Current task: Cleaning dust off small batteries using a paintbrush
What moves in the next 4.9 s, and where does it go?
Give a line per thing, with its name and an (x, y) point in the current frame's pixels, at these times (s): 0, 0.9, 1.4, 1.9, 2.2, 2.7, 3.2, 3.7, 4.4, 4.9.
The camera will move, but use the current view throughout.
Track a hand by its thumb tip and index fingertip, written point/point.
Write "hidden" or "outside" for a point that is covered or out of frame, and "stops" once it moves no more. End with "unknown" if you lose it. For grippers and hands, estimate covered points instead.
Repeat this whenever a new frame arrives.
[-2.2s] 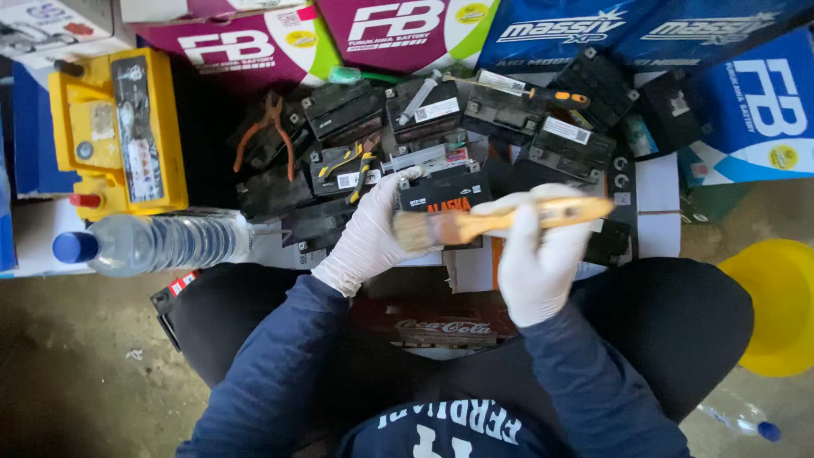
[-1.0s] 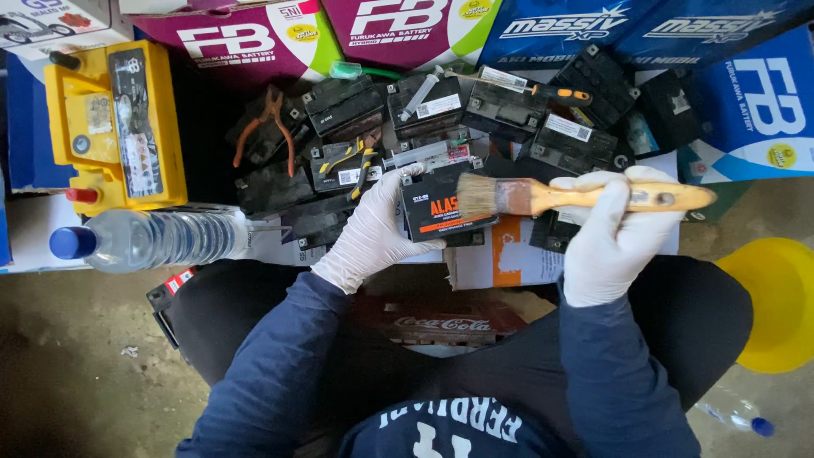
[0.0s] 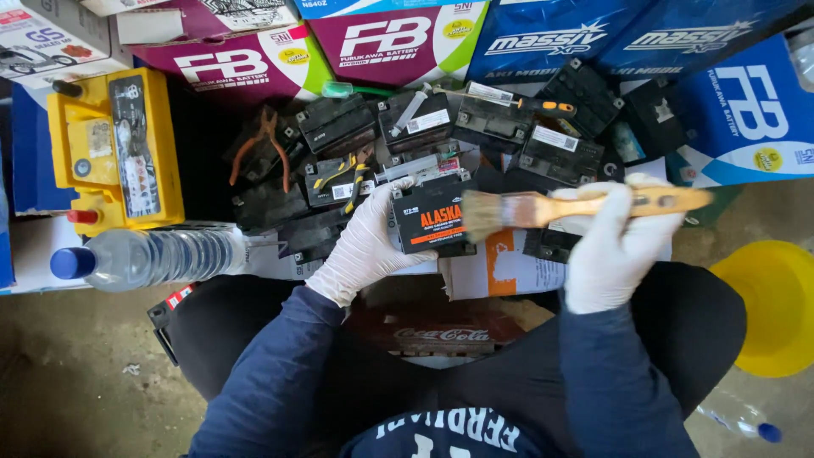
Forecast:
wooden-handled paintbrush: (579, 207) (576, 198) (564, 193) (514, 190) (521, 191) (491, 210) (489, 215) (514, 216) (461, 208) (582, 201)
right hand: (624, 195)/(642, 183) (619, 180)/(634, 175) (606, 181)/(613, 171) (518, 177)/(530, 166) (557, 173)/(570, 163) (549, 183)/(560, 172) (505, 195)/(520, 186) (517, 190)/(530, 175) (470, 203)/(449, 198) (609, 188)/(619, 180)

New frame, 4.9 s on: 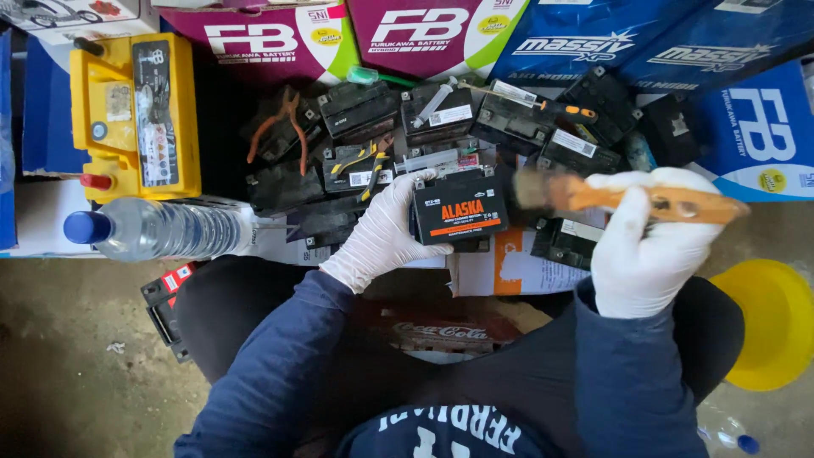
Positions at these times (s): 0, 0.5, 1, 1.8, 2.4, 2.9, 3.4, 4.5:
wooden-handled paintbrush: (616, 198) (612, 205) (574, 211) (538, 190) (540, 185) (555, 182) (552, 182) (573, 178)
right hand: (644, 187)/(655, 180) (641, 187)/(662, 180) (608, 188)/(616, 181) (577, 172)/(593, 162) (564, 168)/(576, 160) (607, 170)/(608, 161) (598, 180)/(590, 159) (608, 170)/(606, 159)

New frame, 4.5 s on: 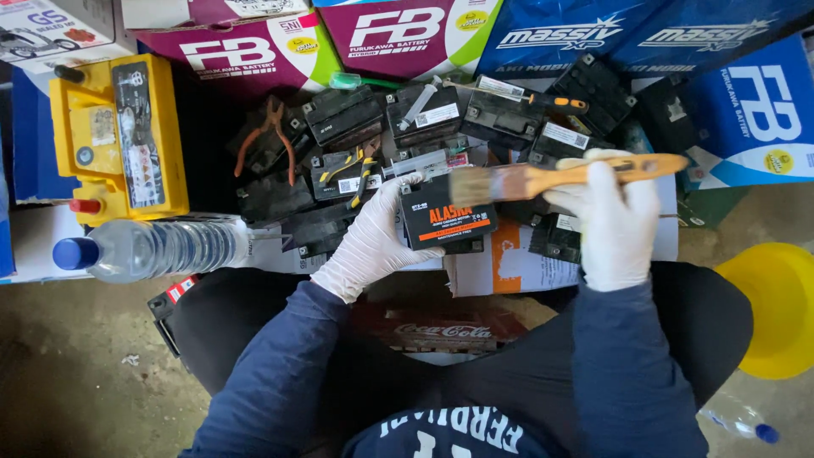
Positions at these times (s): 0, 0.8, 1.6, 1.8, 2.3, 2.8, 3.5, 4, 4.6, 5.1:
wooden-handled paintbrush: (562, 177) (561, 180) (539, 204) (577, 191) (565, 186) (529, 193) (543, 206) (541, 210) (587, 200) (531, 200)
right hand: (598, 167)/(595, 155) (589, 168)/(585, 158) (556, 194)/(551, 180) (596, 176)/(598, 162) (580, 177)/(578, 167) (550, 181)/(546, 174) (564, 195)/(557, 184) (567, 202)/(551, 194) (607, 186)/(603, 176) (552, 190)/(547, 182)

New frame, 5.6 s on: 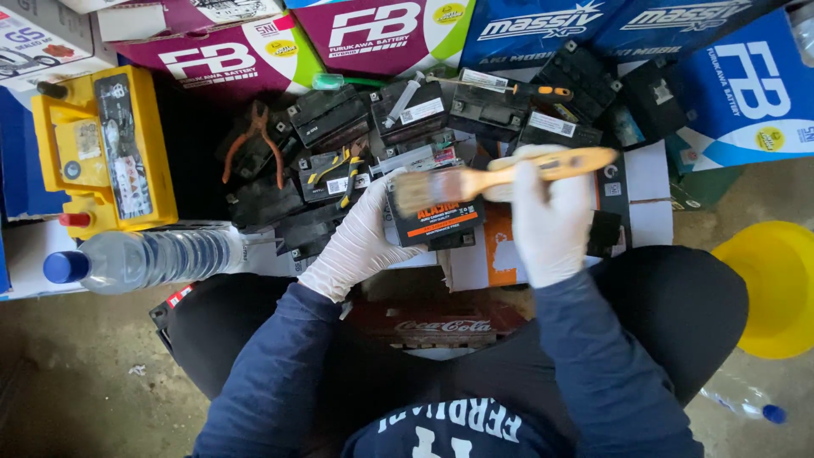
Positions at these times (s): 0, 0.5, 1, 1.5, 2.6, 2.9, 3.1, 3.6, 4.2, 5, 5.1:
wooden-handled paintbrush: (501, 177) (493, 183) (589, 162) (589, 166) (545, 198) (598, 182) (603, 181) (528, 259) (547, 254) (613, 247) (573, 257)
small black Alaska battery with orange lettering: (434, 207) (435, 207) (436, 204) (435, 205) (444, 231) (441, 229) (448, 229) (429, 217) (433, 222) (442, 220) (444, 220)
left hand: (427, 253)/(409, 174) (426, 255)/(410, 178) (431, 256)/(403, 169) (415, 217)/(407, 174) (438, 264)/(410, 166) (436, 264)/(408, 166) (443, 271)/(414, 169) (425, 253)/(380, 148) (432, 261)/(408, 160) (452, 250)/(427, 155) (455, 254)/(431, 155)
right hand: (516, 166)/(516, 156) (516, 172)/(518, 165) (617, 160)/(620, 146) (622, 154)/(620, 146) (578, 183)/(576, 173) (635, 163)/(632, 149) (646, 170)/(646, 156) (548, 258)/(539, 252) (546, 247)/(530, 241) (640, 261)/(668, 232) (587, 265)/(598, 230)

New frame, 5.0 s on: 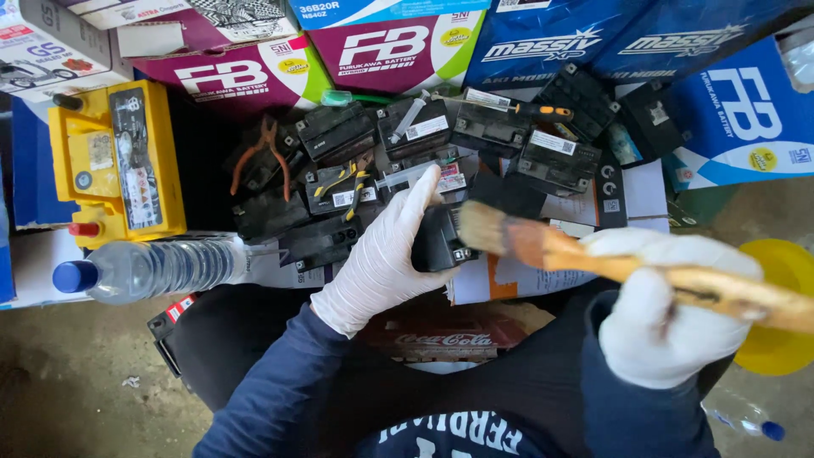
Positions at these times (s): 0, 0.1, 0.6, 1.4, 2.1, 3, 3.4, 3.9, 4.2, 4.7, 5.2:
wooden-handled paintbrush: (617, 263) (578, 272) (625, 281) (630, 261) (603, 236) (591, 248) (589, 259) (584, 256) (588, 268) (571, 261) (537, 301)
left hand: (457, 264)/(434, 171) (459, 268)/(438, 171) (468, 267)/(447, 171) (460, 269)/(441, 174) (456, 274)/(444, 193) (451, 277)/(441, 190) (449, 275)/(438, 188) (446, 276)/(438, 189) (446, 278)/(433, 197) (442, 280)/(430, 203) (440, 280)/(429, 206)
right hand: (643, 277)/(668, 250) (593, 280)/(601, 247) (650, 284)/(674, 265) (655, 253)/(663, 245) (640, 227)/(628, 221) (606, 225)/(604, 223) (591, 239)/(595, 235) (596, 235)/(594, 237) (604, 257)/(606, 247) (577, 249)/(570, 236) (543, 314)/(536, 302)

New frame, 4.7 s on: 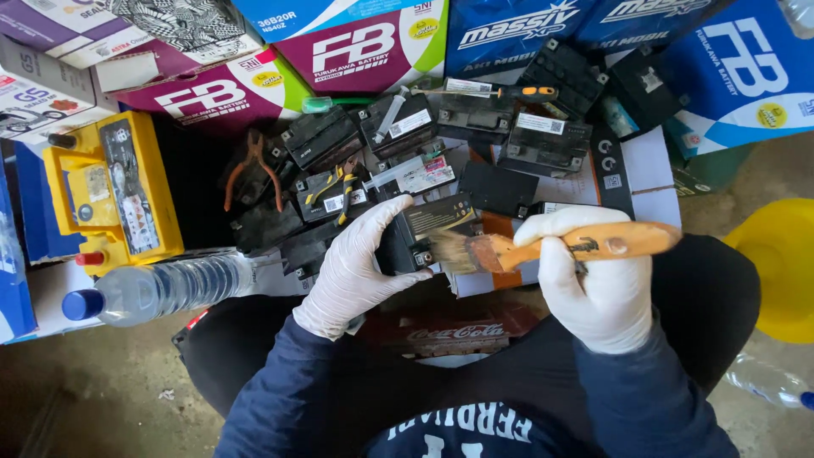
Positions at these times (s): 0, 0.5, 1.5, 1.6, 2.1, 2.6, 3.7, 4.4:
wooden-handled paintbrush: (544, 247) (517, 291) (532, 284) (551, 282) (563, 235) (556, 199) (519, 170) (515, 166)
small black Alaska battery with orange lettering: (429, 233) (426, 235) (429, 234) (429, 234) (430, 232) (424, 233) (412, 236) (415, 235)
left hand: (429, 276)/(408, 201) (427, 276)/(408, 204) (436, 275)/(415, 196) (437, 275)/(415, 197) (432, 273)/(417, 189) (420, 273)/(408, 200) (404, 274)/(398, 204) (416, 271)/(401, 210)
right hand: (548, 234)/(542, 222) (523, 303)/(518, 292) (534, 301)/(535, 291) (550, 299)/(560, 285) (542, 226)/(549, 216) (587, 185)/(582, 175) (546, 133)/(539, 130) (531, 140)/(522, 137)

